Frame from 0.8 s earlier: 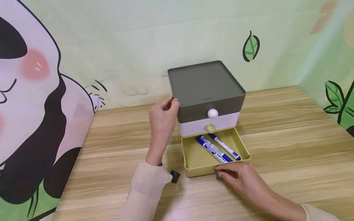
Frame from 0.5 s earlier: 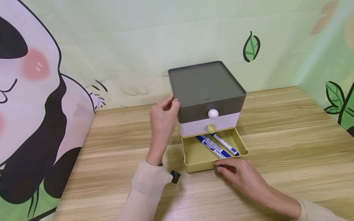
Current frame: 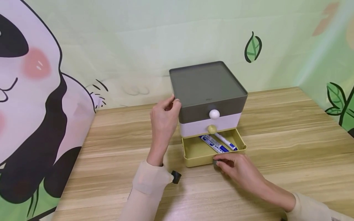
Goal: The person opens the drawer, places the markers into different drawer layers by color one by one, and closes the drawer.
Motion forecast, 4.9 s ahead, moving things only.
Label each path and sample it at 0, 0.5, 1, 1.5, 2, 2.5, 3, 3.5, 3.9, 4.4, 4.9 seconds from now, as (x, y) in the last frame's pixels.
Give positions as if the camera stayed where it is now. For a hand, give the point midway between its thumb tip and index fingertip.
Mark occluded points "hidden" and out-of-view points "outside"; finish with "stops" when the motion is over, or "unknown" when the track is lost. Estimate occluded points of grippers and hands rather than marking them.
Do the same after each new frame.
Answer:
yellow-green plastic drawer with gray knob: (213, 150) (212, 148) (211, 146) (210, 144) (209, 143) (208, 142) (207, 142) stops
right hand: (210, 158) (209, 154) (208, 151) (207, 149) (207, 146) (207, 144) (206, 143) (205, 140) stops

